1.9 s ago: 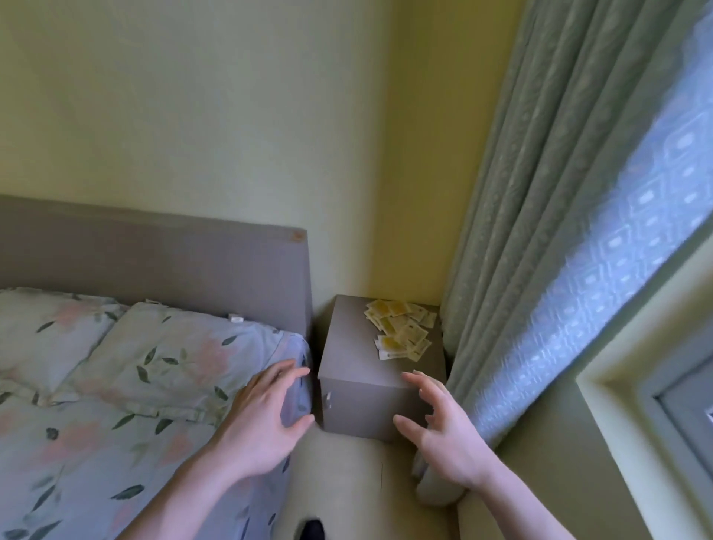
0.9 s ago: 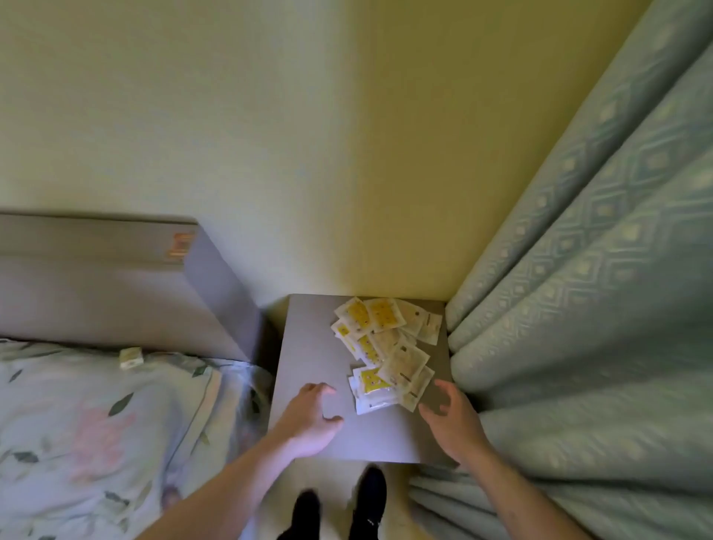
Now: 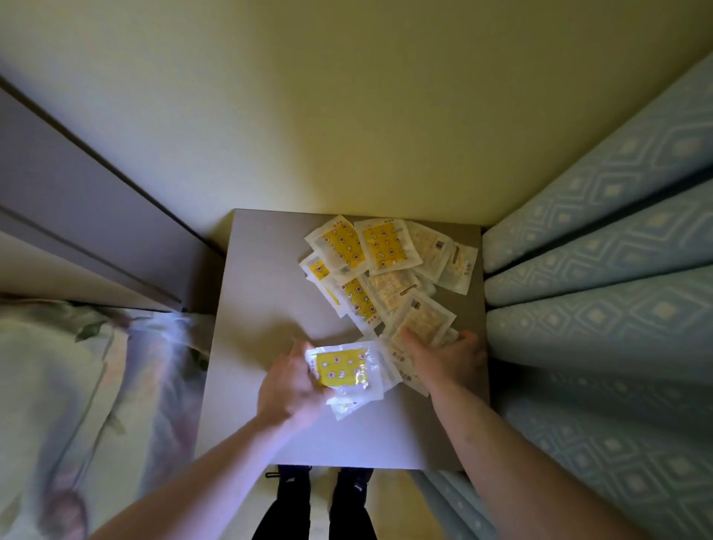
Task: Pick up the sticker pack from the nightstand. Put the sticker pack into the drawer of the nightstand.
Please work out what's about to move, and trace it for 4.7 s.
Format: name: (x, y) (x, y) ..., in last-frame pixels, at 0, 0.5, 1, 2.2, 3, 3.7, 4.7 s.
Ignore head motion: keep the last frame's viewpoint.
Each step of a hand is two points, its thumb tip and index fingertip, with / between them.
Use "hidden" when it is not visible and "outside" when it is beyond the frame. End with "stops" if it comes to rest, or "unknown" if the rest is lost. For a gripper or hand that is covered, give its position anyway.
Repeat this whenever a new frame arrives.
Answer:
yellow sticker packs: (345, 371) (354, 384) (366, 391) (216, 472) outside hidden hidden
beige and white sticker packs: (420, 330) (447, 375) (415, 266) (419, 400) outside hidden hidden
left hand: (339, 388)/(317, 361) (361, 402)/(328, 364) (362, 390)/(337, 360) (185, 489)/(175, 450) unknown
right hand: (404, 331)/(456, 335) (434, 376)/(464, 356) (409, 272)/(418, 249) (424, 409)/(427, 389) outside unknown

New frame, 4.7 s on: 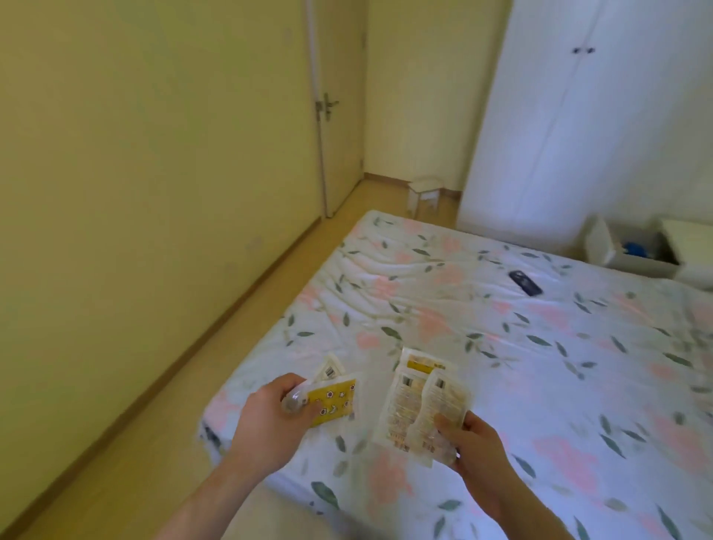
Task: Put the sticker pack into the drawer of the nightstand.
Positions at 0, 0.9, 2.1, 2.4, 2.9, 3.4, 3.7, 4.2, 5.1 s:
yellow sticker packs: (328, 400) (66, 259) (232, 141) (272, 134) (317, 113) (339, 104) (356, 101) (396, 92) (466, 97)
beige and white sticker packs: (423, 407) (159, 268) (265, 172) (301, 170) (344, 136) (358, 120) (369, 119) (406, 108) (464, 103)
left hand: (316, 403)/(315, 399) (56, 261)/(53, 257) (231, 140)/(229, 138) (272, 133)/(270, 131) (316, 112)/(315, 110) (338, 102)/(336, 102) (355, 99)/(354, 99) (394, 90)/(395, 90) (468, 94)/(470, 95)
right hand: (437, 426)/(432, 409) (161, 275)/(164, 268) (260, 176)/(266, 176) (295, 172)/(301, 173) (341, 138)/(344, 139) (355, 121)/(358, 122) (366, 119)/(369, 121) (404, 109)/(407, 110) (459, 103)/(464, 105)

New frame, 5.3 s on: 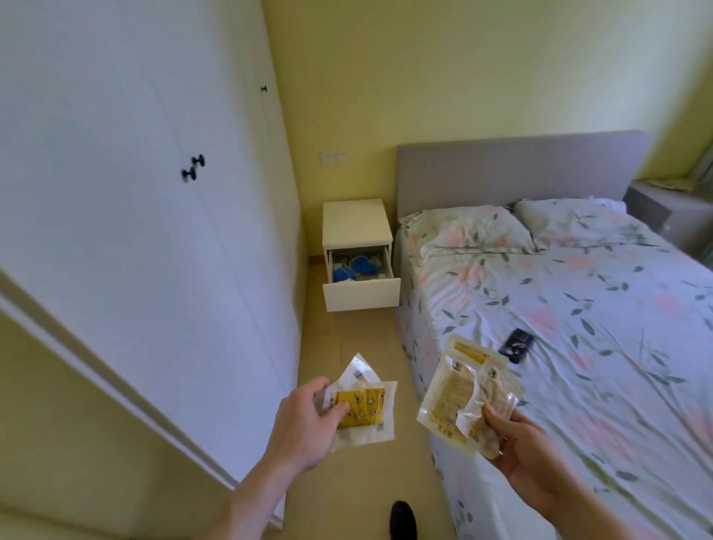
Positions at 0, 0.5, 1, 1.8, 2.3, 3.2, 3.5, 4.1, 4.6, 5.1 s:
yellow sticker packs: (360, 406) (351, 269) (335, 235) (341, 217) (346, 251) (346, 255) (360, 249) (369, 252) (371, 265) (361, 264)
beige and white sticker packs: (469, 396) (421, 284) (403, 246) (394, 228) (386, 257) (387, 267) (388, 267) (387, 273) (399, 277) (389, 268)
left hand: (347, 399)/(345, 397) (341, 278)/(338, 277) (329, 245)/(328, 245) (333, 228)/(335, 233) (339, 260)/(340, 265) (344, 266)/(343, 268) (353, 261)/(353, 257) (375, 259)/(375, 265) (372, 270)/(374, 275) (364, 266)/(359, 271)
right hand: (483, 411)/(470, 397) (429, 285)/(422, 282) (405, 243)/(402, 243) (396, 221)/(395, 223) (387, 249)/(386, 251) (387, 260)/(387, 261) (388, 259)/(387, 261) (387, 264)/(385, 267) (399, 269)/(399, 269) (390, 260)/(390, 258)

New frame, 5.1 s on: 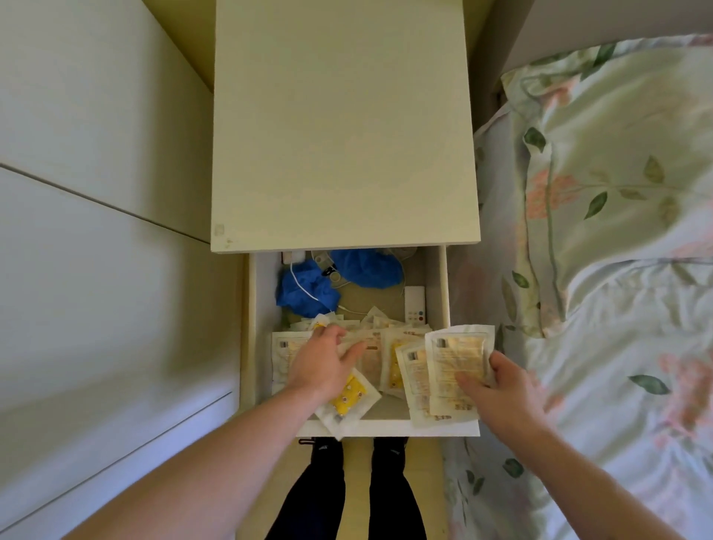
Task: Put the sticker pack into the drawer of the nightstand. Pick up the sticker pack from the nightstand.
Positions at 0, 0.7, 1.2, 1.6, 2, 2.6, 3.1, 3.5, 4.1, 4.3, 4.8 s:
yellow sticker packs: (348, 397) (304, 367) (277, 357) (291, 363) (291, 363) (291, 363) (291, 363) hidden hidden hidden hidden
beige and white sticker packs: (448, 373) (400, 358) (381, 356) (394, 357) (389, 359) (399, 359) (399, 359) hidden hidden hidden hidden
left hand: (364, 340)/(347, 330) (297, 367)/(305, 330) (327, 368)/(333, 335) (356, 378)/(355, 338) (349, 370)/(360, 338) (360, 371)/(371, 337) (314, 518)/(355, 464) unknown
right hand: (461, 371)/(460, 361) (420, 368)/(415, 332) (422, 389)/(410, 364) (416, 366)/(408, 357) (425, 369)/(416, 332) (438, 409)/(416, 387) outside unknown

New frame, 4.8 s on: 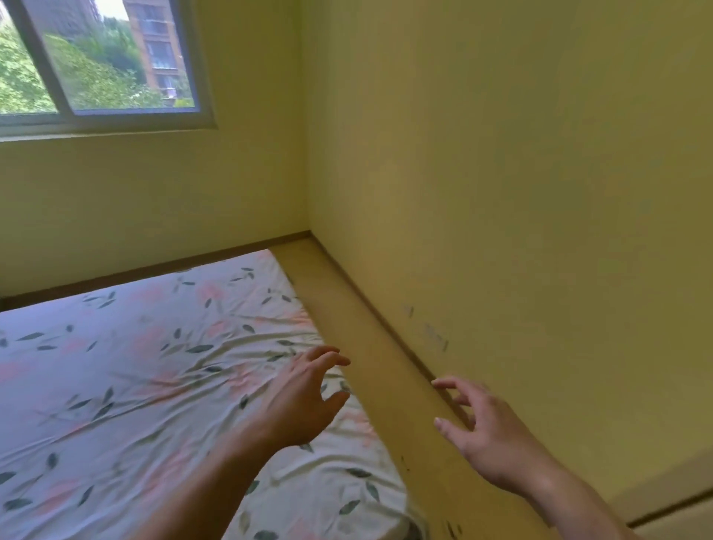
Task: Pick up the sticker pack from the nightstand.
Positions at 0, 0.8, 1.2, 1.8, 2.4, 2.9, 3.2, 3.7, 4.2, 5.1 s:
left hand: (353, 386)/(353, 355) (420, 249)/(408, 233) (346, 214)/(333, 202) (315, 148)/(308, 140) (251, 137)/(240, 131) (219, 120)/(210, 114) (199, 122)/(189, 118) (143, 128)/(130, 126) (52, 120)/(37, 117) outside
right hand: (433, 413)/(431, 382) (469, 233)/(460, 213) (390, 191)/(379, 174) (336, 144)/(329, 134) (271, 124)/(260, 116) (238, 116)/(228, 109) (216, 114)/(207, 108) (150, 112)/(137, 108) (70, 116)/(57, 110) outside

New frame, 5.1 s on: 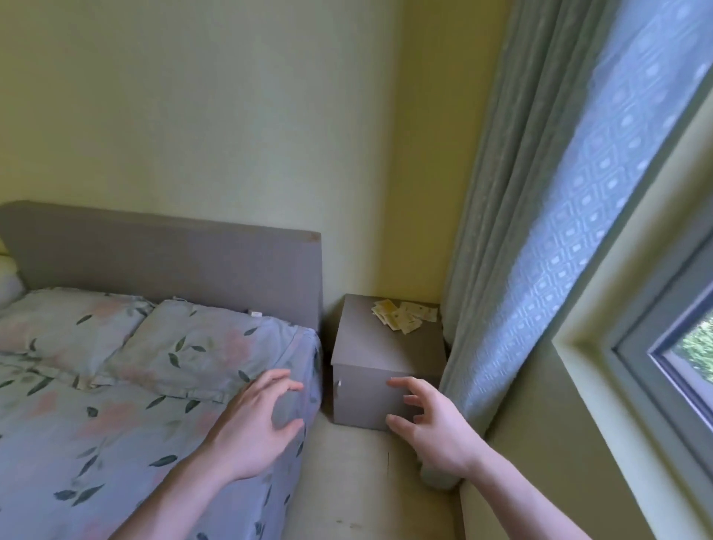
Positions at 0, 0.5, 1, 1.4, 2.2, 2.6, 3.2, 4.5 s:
yellow sticker packs: (385, 310) (385, 310) (385, 310) (385, 310) (387, 307) (386, 314) (388, 320) (384, 337)
beige and white sticker packs: (411, 316) (411, 316) (411, 316) (411, 316) (412, 309) (413, 316) (420, 326) (413, 334)
left hand: (303, 415)/(305, 384) (343, 304)/(346, 291) (379, 282)/(380, 278) (389, 301)/(390, 296) (391, 317)/(388, 306) (382, 325)/(386, 313) (385, 322)/(387, 314) (377, 329)/(375, 327)
right hand: (389, 415)/(387, 381) (400, 320)/(402, 304) (416, 289)/(418, 283) (403, 304)/(409, 302) (413, 305)/(415, 303) (413, 315)/(418, 309) (421, 323)/(425, 321) (412, 330)/(417, 327)

